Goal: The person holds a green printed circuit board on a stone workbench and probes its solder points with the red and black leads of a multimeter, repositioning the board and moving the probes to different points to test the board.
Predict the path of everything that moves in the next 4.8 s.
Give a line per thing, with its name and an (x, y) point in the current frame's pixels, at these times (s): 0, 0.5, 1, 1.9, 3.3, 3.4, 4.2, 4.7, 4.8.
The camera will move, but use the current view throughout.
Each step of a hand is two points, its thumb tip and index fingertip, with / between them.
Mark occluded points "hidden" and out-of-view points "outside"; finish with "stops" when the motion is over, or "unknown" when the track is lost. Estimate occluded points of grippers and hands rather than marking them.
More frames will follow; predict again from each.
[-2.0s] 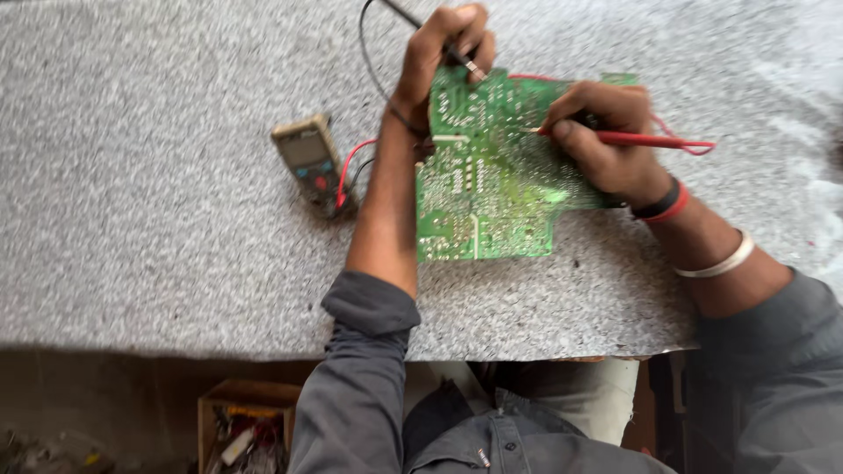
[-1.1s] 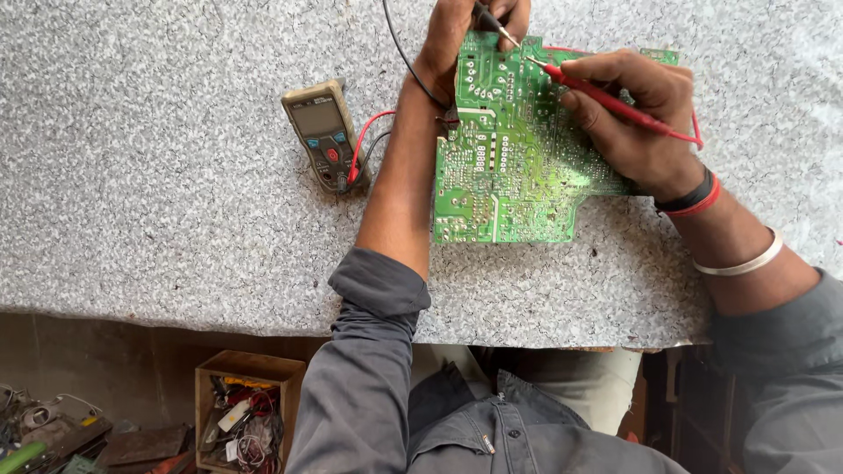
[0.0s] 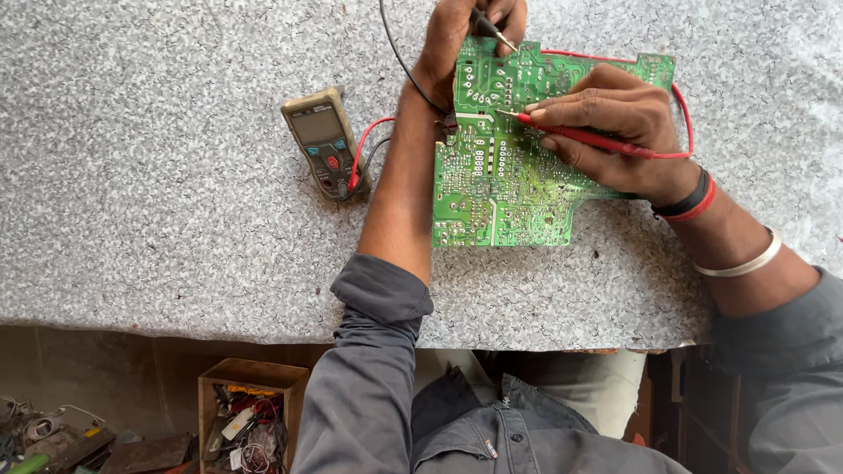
green printed circuit board: (537, 142) (530, 146) (555, 143) (561, 140) (589, 157) (593, 160) (617, 194) (623, 189) (615, 190)
red multimeter probe: (577, 136) (571, 132) (607, 135) (655, 124) (675, 142) (678, 141) (711, 179) (722, 169) (713, 169)
black multimeter probe: (487, 24) (475, 27) (509, 30) (512, 27) (536, 41) (537, 41) (558, 74) (557, 61) (546, 61)
left hand: outside/(492, 18) outside/(479, 22) outside/(513, 23) outside/(512, 23) (563, 17)/(553, 49) (567, 16)/(556, 50) (595, 51)/(581, 79) (594, 39)/(579, 71) (586, 40)/(571, 70)
right hand: (543, 144)/(537, 119) (535, 144)/(527, 121) (572, 143)/(567, 125) (613, 123)/(605, 120) (637, 136)/(629, 132) (642, 136)/(638, 131) (677, 177)/(664, 173) (686, 170)/(669, 167) (678, 170)/(664, 167)

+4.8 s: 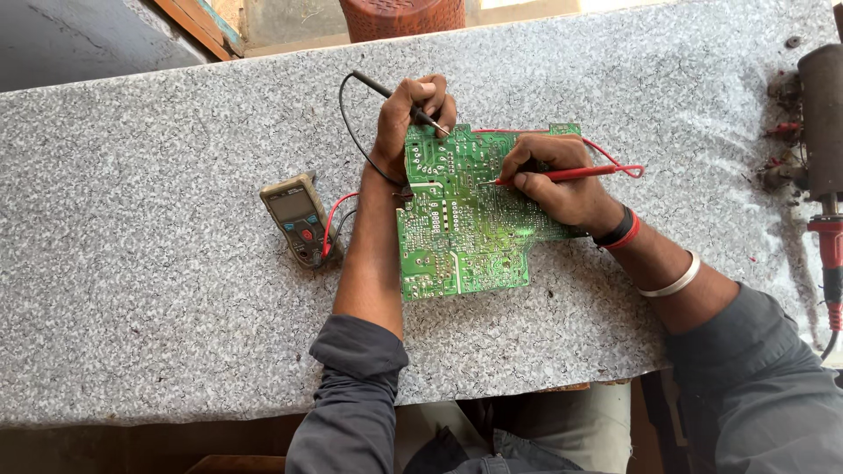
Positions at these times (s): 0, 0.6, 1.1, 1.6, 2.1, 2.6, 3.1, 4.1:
green printed circuit board: (486, 205) (479, 219) (472, 217) (460, 217) (471, 208) (465, 206) (459, 194) (471, 179)
red multimeter probe: (553, 175) (548, 186) (543, 181) (534, 178) (547, 164) (539, 170) (530, 157) (523, 128)
black multimeter probe: (402, 103) (383, 111) (368, 105) (351, 100) (362, 89) (359, 94) (381, 104) (395, 80)
left hand: (429, 83)/(425, 108) (410, 90)/(409, 116) (395, 77)/(397, 110) (379, 72)/(381, 107) (387, 62)/(388, 97) (387, 65)/(388, 103) (387, 73)/(396, 107) (410, 52)/(408, 84)
right hand: (527, 180)/(516, 179) (518, 192)/(504, 189) (511, 188)/(499, 186) (504, 186)/(487, 183) (511, 172)/(496, 171) (493, 178)/(489, 177) (497, 149)/(494, 156) (485, 113)/(485, 111)

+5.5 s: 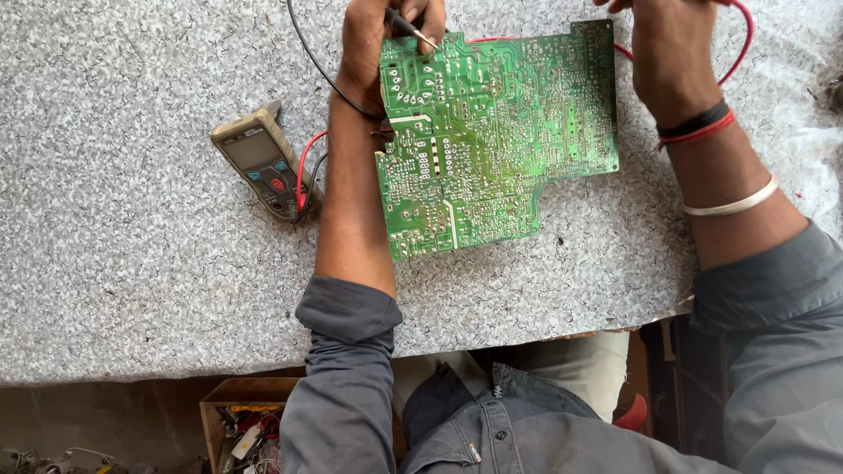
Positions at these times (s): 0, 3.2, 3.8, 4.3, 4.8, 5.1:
green printed circuit board: (490, 132) (512, 54) (511, 54) (517, 68) (492, 60) (392, 156)
red multimeter probe: hidden (594, 49) (624, 66) (666, 74) (640, 52) (497, 164)
black multimeter probe: (407, 25) outside outside outside outside (135, 14)
left hand: outside/(401, 21) outside outside outside outside outside

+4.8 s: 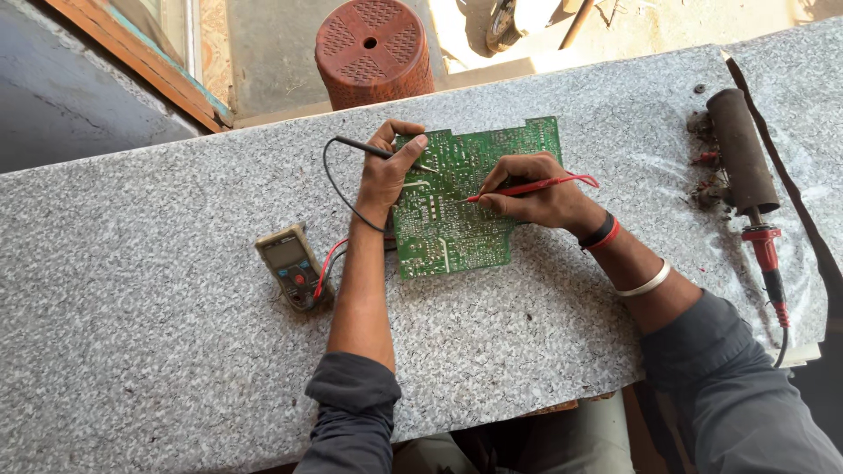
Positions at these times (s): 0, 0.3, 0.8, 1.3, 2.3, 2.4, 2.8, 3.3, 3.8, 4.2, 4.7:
green printed circuit board: (474, 195) (439, 231) (416, 238) (456, 214) (464, 194) (465, 191) (460, 171) (442, 153) (420, 167) (433, 198) (414, 184)
red multimeter probe: (518, 190) (480, 225) (450, 217) (522, 184) (555, 140) (566, 121) (568, 99) (535, 90) (500, 108) (508, 131) (453, 116)
black multimeter probe: (383, 154) (349, 187) (320, 179) (353, 152) (360, 130) (358, 128) (344, 113) (332, 95) (316, 103) (344, 112) (318, 91)
left hand: (425, 140)/(422, 133) (392, 172)/(389, 163) (371, 163)/(368, 153) (406, 139)/(404, 129) (408, 112)/(407, 106) (408, 110)/(409, 104) (391, 92)/(392, 87) (377, 75)/(378, 70) (363, 88)/(367, 85) (392, 113)/(395, 110) (366, 94)/(366, 90)
right hand: (485, 205)/(489, 197) (445, 238)/(455, 232) (406, 228)/(422, 226) (486, 194)/(473, 186) (521, 137)/(509, 139) (537, 110)/(523, 115) (535, 93)/(526, 102) (499, 97)/(497, 107) (468, 121)/(460, 125) (465, 160)/(464, 161) (406, 136)/(404, 126)

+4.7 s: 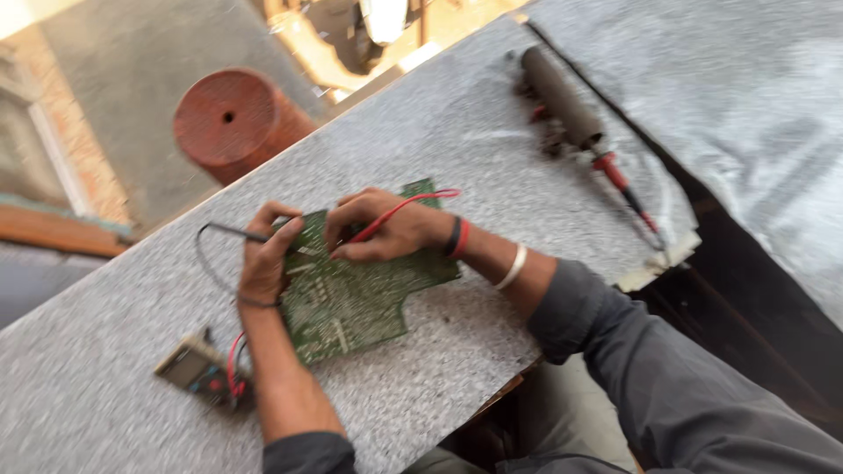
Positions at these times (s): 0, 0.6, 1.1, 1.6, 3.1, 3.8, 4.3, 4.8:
green printed circuit board: (364, 271) (333, 285) (322, 261) (322, 251) (302, 244) stops
red multimeter probe: (366, 230) (340, 239) (348, 199) (362, 148) (334, 174) stops
black multimeter probe: (259, 238) (229, 253) (215, 249) (216, 242) (198, 231) stops
left hand: (297, 224)/(295, 219) (268, 238)/(268, 229) (248, 224)/(253, 212) (250, 221)/(259, 216) (233, 212)/(242, 206) stops
right hand: (339, 261)/(334, 252) (316, 257)/(312, 258) (319, 204)/(319, 207) (341, 163)/(349, 162) (316, 180)/(313, 191) (309, 181)/(311, 192) stops

